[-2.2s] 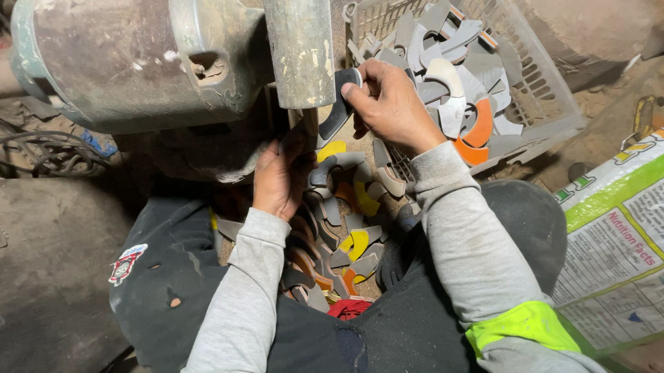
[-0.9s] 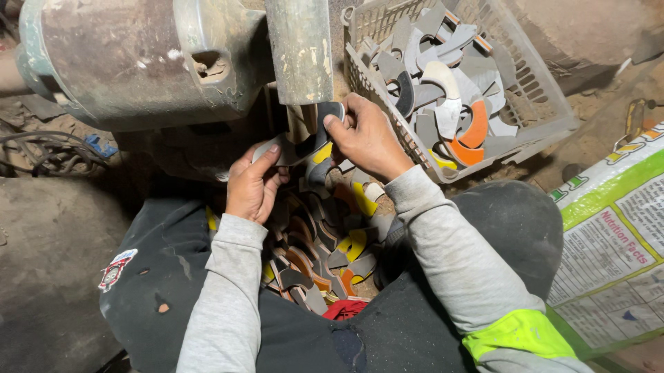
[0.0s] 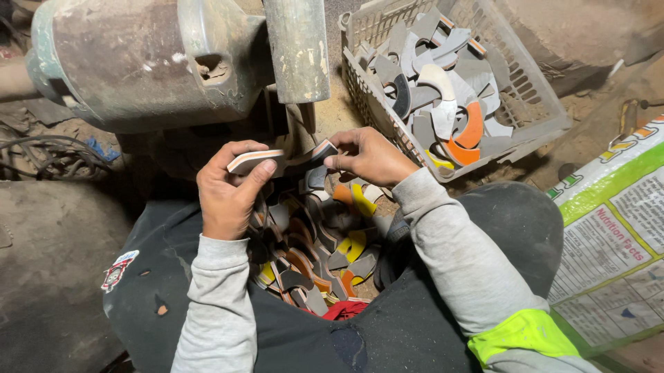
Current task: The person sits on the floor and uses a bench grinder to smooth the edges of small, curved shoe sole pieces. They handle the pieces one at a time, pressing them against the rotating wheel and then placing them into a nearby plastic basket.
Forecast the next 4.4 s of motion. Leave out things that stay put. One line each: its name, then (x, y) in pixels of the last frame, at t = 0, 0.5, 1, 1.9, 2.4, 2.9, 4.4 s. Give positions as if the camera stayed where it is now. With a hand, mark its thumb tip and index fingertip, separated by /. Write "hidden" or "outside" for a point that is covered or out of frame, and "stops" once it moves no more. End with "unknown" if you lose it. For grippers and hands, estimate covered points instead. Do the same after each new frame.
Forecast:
curved black and grey sole piece: (285, 164) (315, 147) (316, 132) (303, 148) (298, 155) (285, 173) (321, 138)
left hand: (271, 165)/(263, 151) (281, 151)/(282, 140) (290, 140)/(296, 133) (273, 150)/(281, 145) (270, 154)/(279, 149) (264, 178)/(259, 163) (322, 167)/(311, 151)
right hand: (329, 164)/(323, 156) (343, 118)/(344, 120) (338, 90)/(345, 93) (325, 114)/(331, 117) (321, 129)/(332, 134) (330, 182)/(323, 172) (335, 118)/(340, 96)

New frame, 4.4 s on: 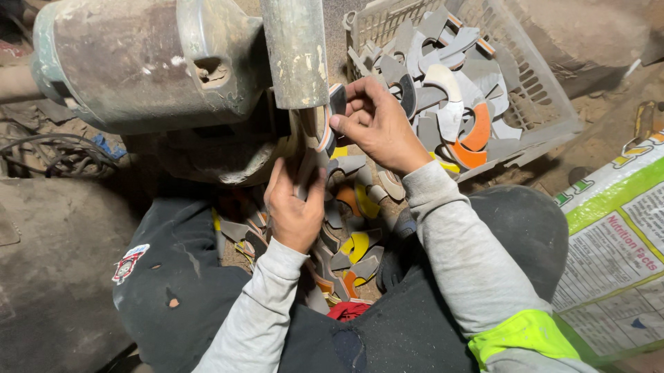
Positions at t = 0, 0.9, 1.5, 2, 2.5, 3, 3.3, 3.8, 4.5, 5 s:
curved black and grey sole piece: (321, 142) (317, 142) (310, 147) (306, 151) (318, 172) (326, 177) (330, 175) (349, 180) (351, 130) (369, 170)
left hand: (321, 171)/(309, 155) (307, 162)/(302, 149) (297, 164)/(293, 152) (290, 165)/(289, 159) (316, 217)/(309, 191) (350, 227)/(349, 200) (348, 213)/(338, 188) (336, 213)/(329, 197) (375, 173)/(379, 165) (381, 218)/(392, 213)
right hand: (335, 121)/(341, 99) (327, 114)/(338, 91) (326, 126)/(336, 114) (321, 130)/(334, 120) (331, 156)/(328, 135) (356, 167)/(346, 135) (355, 157)/(349, 132) (361, 168)/(361, 148) (332, 115)/(326, 95) (389, 142)/(373, 140)

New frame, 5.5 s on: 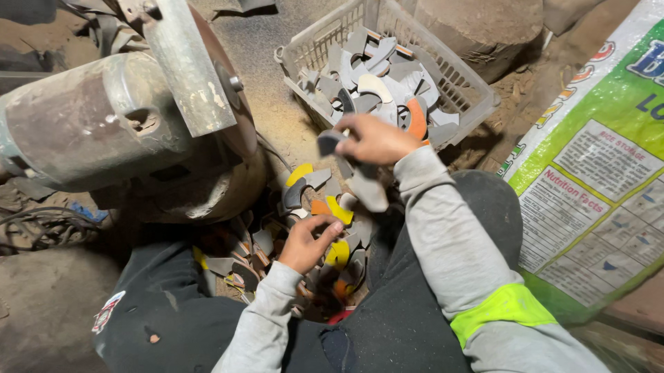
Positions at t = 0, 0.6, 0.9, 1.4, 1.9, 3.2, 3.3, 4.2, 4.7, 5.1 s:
curved black and grey sole piece: (356, 166) (363, 65) stops
curved black and grey sole piece with orange-striped edge: hidden hidden hidden hidden (301, 213) (291, 141) (288, 141) (288, 142) (286, 160) (305, 153)
left hand: (342, 227)/(341, 226) (330, 226)/(321, 218) (327, 209)/(310, 187) (298, 209)/(294, 203) (285, 221)/(282, 208) (318, 159)/(308, 178) (316, 159)/(312, 176) (316, 155)/(316, 162) (312, 177)/(307, 177) (331, 180)/(315, 173)
right hand: (331, 148)/(327, 129) (423, 63)/(418, 52) (423, 49)/(418, 41) (386, 82)/(386, 74) (311, 184)/(309, 165) (255, 113)/(263, 110) (254, 112)/(262, 109) (249, 112)/(263, 109) (274, 148)/(269, 144) (275, 145)/(288, 120)

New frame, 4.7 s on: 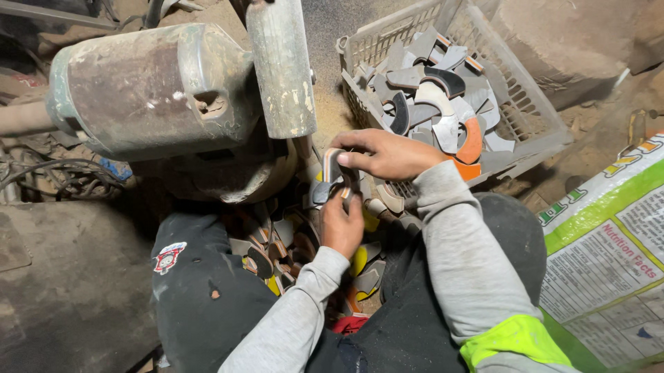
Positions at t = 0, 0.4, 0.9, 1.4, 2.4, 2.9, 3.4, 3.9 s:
curved black and grey sole piece with orange-striped edge: (340, 172) (362, 168) (351, 162) (346, 157) (336, 158) (331, 149) (330, 143) (341, 176)
left hand: (361, 193)/(354, 191) (380, 199)/(364, 188) (395, 176)/(386, 161) (392, 173)/(387, 160) (339, 179)/(354, 181) (327, 166)/(343, 171) (318, 158)/(338, 159) (378, 213)/(364, 204)
right hand: (337, 161)/(329, 153) (337, 157)/(354, 131) (334, 157)/(324, 128) (327, 147)/(326, 118) (323, 124)/(334, 109) (323, 116)/(339, 100) (321, 108)/(339, 96) (339, 158)/(325, 144)

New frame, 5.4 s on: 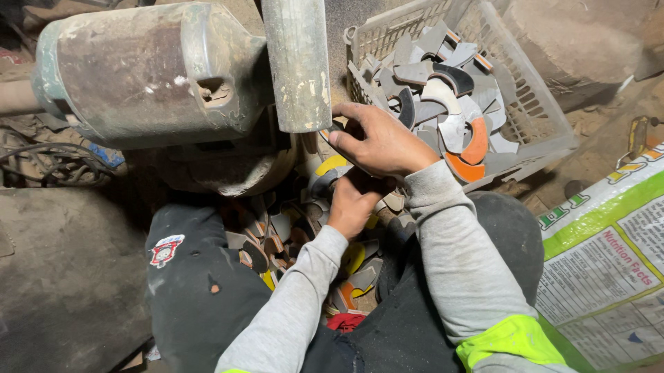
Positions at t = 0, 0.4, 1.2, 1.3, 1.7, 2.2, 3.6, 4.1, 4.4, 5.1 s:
curved black and grey sole piece with orange-striped edge: (352, 157) (346, 162) (336, 137) (336, 137) (341, 155) (371, 204) (358, 158) (352, 153) (352, 152) (345, 151)
left hand: (385, 188)/(386, 175) (358, 188)/(367, 181) (325, 155)/(341, 151) (325, 153)/(343, 150) (350, 175)/(360, 177) (385, 232)/(370, 220) (407, 172)/(413, 154) (401, 165)/(410, 151) (393, 177)/(399, 158) (352, 177)/(359, 165)
right hand: (332, 137)/(331, 115) (331, 129)/(333, 103) (334, 108)/(343, 88) (334, 107)/(342, 87) (331, 126)/(334, 103) (375, 199)/(361, 173) (347, 152)/(349, 130) (341, 140)/(335, 111) (339, 132)/(347, 109) (331, 111)/(344, 110)

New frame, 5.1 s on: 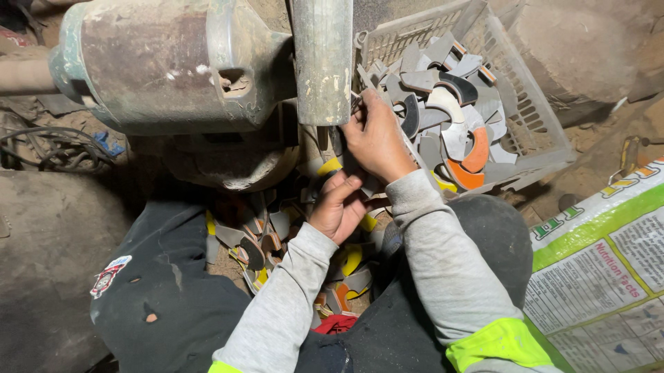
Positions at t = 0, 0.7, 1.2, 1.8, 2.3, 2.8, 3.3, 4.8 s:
curved black and grey sole piece with orange-striped edge: (353, 151) (349, 143) (348, 138) (355, 151) (366, 177) (364, 165) (367, 152) (349, 150)
left hand: (358, 177)/(366, 165) (345, 167)/(354, 157) (343, 155)/(352, 148) (363, 173)/(371, 164) (403, 200)/(406, 200) (392, 190)/(392, 194) (414, 146)/(415, 133) (361, 176)/(355, 185)
right hand: (342, 110)/(355, 111) (339, 93)/(354, 101) (337, 88)/(354, 90) (342, 101)/(354, 98) (360, 167)/(356, 139) (356, 151)/(356, 129) (352, 142)/(349, 117) (331, 96)/(343, 94)

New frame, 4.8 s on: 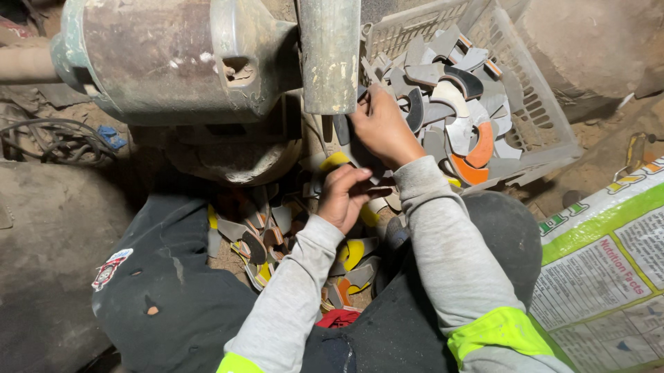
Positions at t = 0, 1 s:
curved black and grey sole piece with orange-striped edge: (354, 143) (351, 117)
left hand: (365, 170)/(359, 178) (350, 145)/(354, 145)
right hand: (336, 87)/(348, 85) (332, 57)/(353, 73)

